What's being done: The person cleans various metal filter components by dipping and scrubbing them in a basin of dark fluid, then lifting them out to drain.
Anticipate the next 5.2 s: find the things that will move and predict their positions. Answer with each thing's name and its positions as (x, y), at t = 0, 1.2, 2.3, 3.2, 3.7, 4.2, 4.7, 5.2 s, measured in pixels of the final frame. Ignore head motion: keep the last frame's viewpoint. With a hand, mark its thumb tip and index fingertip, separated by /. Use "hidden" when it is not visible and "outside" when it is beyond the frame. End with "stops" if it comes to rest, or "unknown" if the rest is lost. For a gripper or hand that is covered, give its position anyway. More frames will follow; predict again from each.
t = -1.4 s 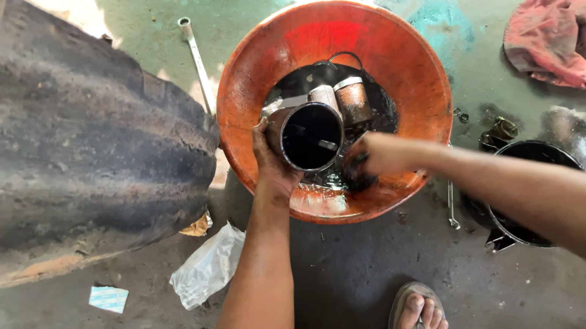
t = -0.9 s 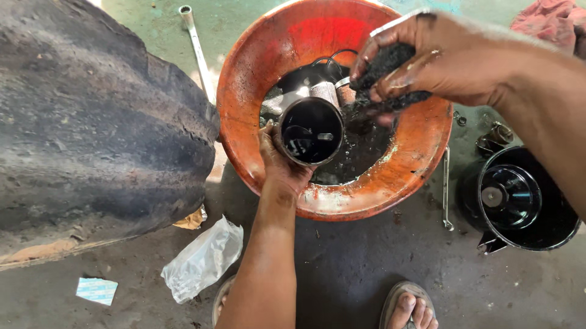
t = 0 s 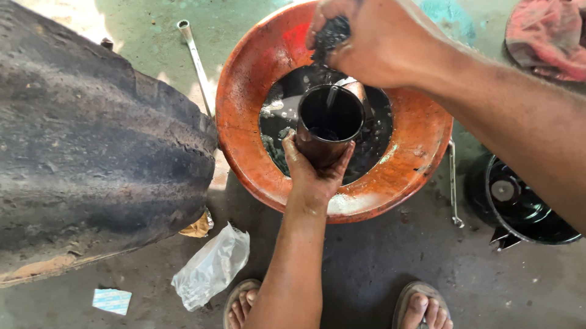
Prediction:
black metal filter canister: (328, 124) (305, 117) (323, 127) (328, 143) (326, 143) (306, 118) (284, 117) (294, 121)
black oil-soaked scrubbing rag: (330, 38) (335, 68) (350, 121) hidden hidden (332, 147) (353, 147) (351, 164)
left hand: (289, 131)/(320, 126) (258, 131)/(287, 119) (276, 114)/(303, 114) (297, 117)/(314, 126) (297, 116)/(299, 118) (274, 91)/(275, 93) (242, 101)/(244, 97) (248, 105)/(267, 98)
right hand: (337, 61)/(325, 35) (336, 87)/(340, 64) (380, 107)/(357, 113) (315, 170)/(313, 172) (351, 162)/(355, 158) (334, 152)/(323, 147) (352, 149)/(342, 142) (356, 164)/(336, 154)

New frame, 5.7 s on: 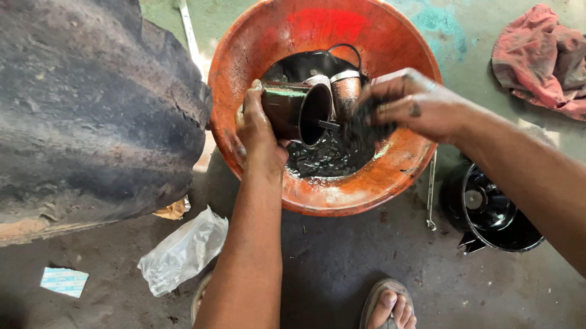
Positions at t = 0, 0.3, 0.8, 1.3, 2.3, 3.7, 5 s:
black metal filter canister: (295, 111) (300, 115) (307, 117) (309, 123) (320, 109) (326, 118) (318, 117)
black oil-soaked scrubbing rag: (370, 121) (343, 112) hidden hidden hidden hidden hidden
left hand: (253, 82)/(257, 86) (259, 84)/(270, 89) (272, 84)/(279, 90) (281, 94)/(284, 100) (284, 83)/(285, 82) (303, 86)/(288, 85) (292, 91)/(282, 78)
right hand: (368, 119)/(353, 117) (335, 115)/(341, 90) (343, 146)/(327, 144) (334, 152)/(337, 153) (349, 137)/(350, 137) (345, 150)/(336, 145) (330, 149)/(315, 137)

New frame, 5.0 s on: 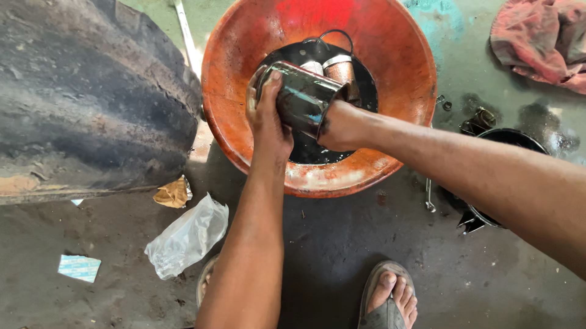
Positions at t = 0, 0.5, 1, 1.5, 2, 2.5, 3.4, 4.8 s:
black metal filter canister: (304, 99) (304, 97) (281, 107) (275, 103) (280, 108) (289, 105) (313, 97) (301, 38)
black oil-soaked scrubbing rag: hidden hidden (316, 141) (344, 137) (330, 139) (360, 122) (339, 15) (385, 77)
left hand: (275, 74)/(267, 63) (271, 79)/(268, 67) (242, 91)/(262, 79) (232, 97)/(261, 80) (232, 98)/(261, 78) (244, 100)/(265, 81) (266, 95)/(291, 87) (270, 5)/outside
right hand: (320, 132)/(305, 120) (308, 122)/(295, 114) (328, 146)/(309, 139) (343, 143)/(329, 121) (334, 148)/(318, 123) (345, 127)/(347, 117) (338, 41)/(343, 2) (372, 87)/(371, 79)

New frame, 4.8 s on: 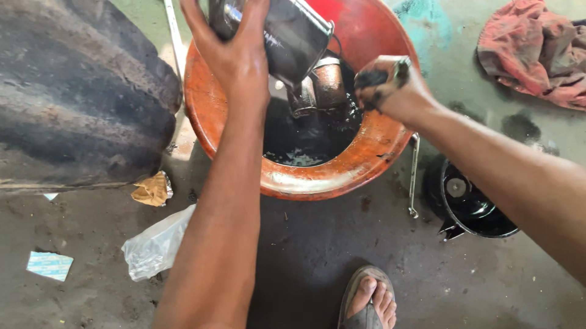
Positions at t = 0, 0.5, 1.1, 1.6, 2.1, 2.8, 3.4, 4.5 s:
black metal filter canister: (284, 35) (277, 66) (271, 95) (272, 95) (270, 98) (275, 93) (279, 95) (297, 100)
black oil-soaked scrubbing rag: (371, 80) (359, 104) (326, 131) (321, 132) (315, 141) (336, 83) (337, 59) hidden
right hand: (357, 89)/(357, 81) (352, 113)/(349, 102) (317, 137)/(325, 123) (311, 134)/(320, 131) (317, 149)/(309, 133) (346, 72)/(330, 67) (343, 33)/(336, 28) (316, 146)/(323, 139)

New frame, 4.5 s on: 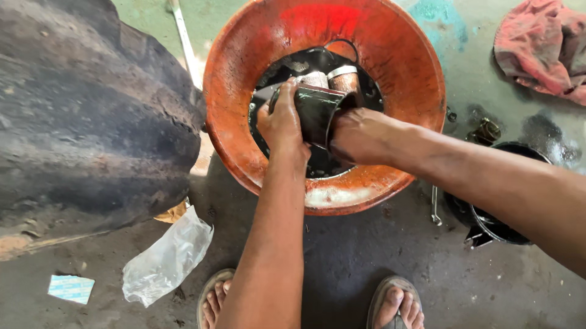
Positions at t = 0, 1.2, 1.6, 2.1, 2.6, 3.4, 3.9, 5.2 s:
black metal filter canister: (318, 113) (320, 101) (337, 55) (323, 63) (334, 48) (316, 50) (323, 29) (326, 8)
left hand: (290, 81)/(280, 94) (323, 56)/(283, 49) (340, 9)/(303, 23) (335, 15)/(299, 6) outside (324, 4)/outside outside outside
right hand: (338, 159)/(345, 151) (304, 82)/(290, 78) (332, 51)/(311, 45) (310, 55)/(295, 44) (339, 37)/(319, 27) (317, 57)/(301, 51) (326, 49)/(309, 41) (333, 42)/(309, 30)

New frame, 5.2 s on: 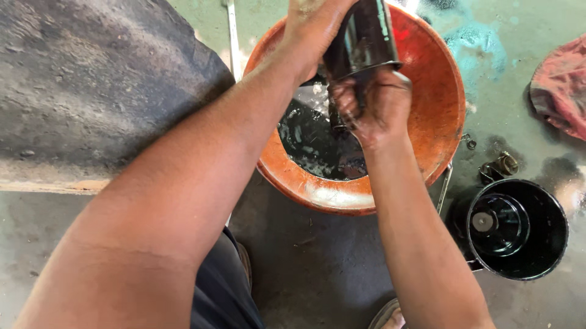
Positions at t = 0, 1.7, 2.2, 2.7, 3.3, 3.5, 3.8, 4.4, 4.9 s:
black metal filter canister: (361, 35) (380, 34) (348, 78) (346, 83) (348, 102) (351, 110) (345, 104) (330, 82) (348, 99)
black oil-soaked scrubbing rag: hidden (348, 152) (408, 96) (369, 110) hidden hidden hidden hidden hidden
left hand: outside/(353, 0) outside (331, 20)/(311, 42) (324, 29)/(320, 54) (349, 55)/(317, 60) (356, 64)/(327, 68) (349, 58)/(314, 64) (331, 37)/(298, 38) (363, 55)/(338, 49)
right hand: (360, 66)/(341, 53) (340, 160)/(342, 145) (412, 100)/(412, 70) (368, 98)/(370, 82) (321, 120)/(318, 99) (316, 119)/(314, 103) (319, 126)/(316, 111) (325, 111)/(317, 98) (335, 77)/(327, 67)

